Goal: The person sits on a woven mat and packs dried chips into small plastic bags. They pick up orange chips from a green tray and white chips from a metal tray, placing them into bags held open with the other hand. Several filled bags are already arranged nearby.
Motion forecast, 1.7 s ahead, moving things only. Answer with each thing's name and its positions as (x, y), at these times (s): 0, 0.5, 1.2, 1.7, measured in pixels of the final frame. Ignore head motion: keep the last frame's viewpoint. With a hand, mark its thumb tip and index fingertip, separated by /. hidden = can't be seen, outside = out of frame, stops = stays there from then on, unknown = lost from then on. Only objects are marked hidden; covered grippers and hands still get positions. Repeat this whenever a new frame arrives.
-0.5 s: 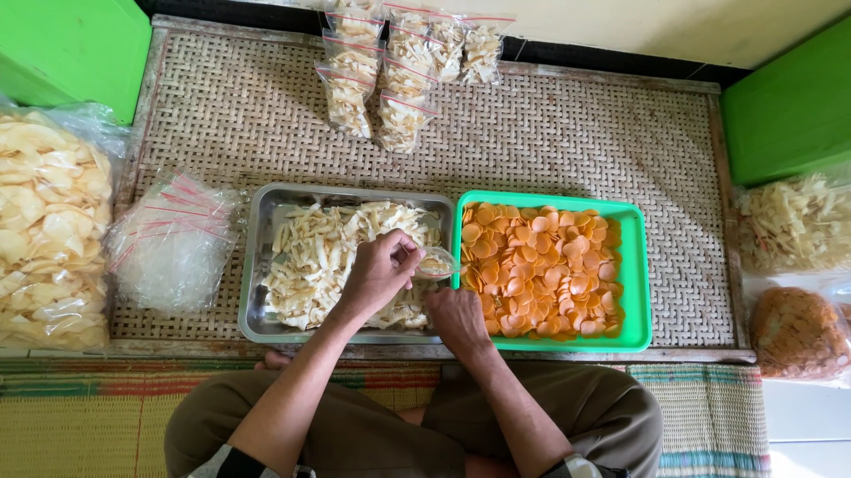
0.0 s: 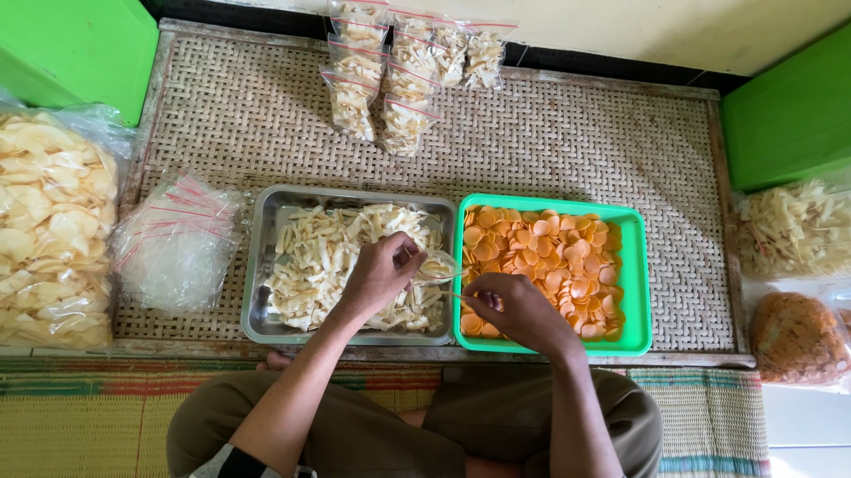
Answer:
thin white chip strip: (453, 295) (454, 272) hidden hidden
right hand: (469, 301)/(464, 295) (469, 277)/(468, 277) (439, 296)/(442, 275) (441, 293)/(441, 277)

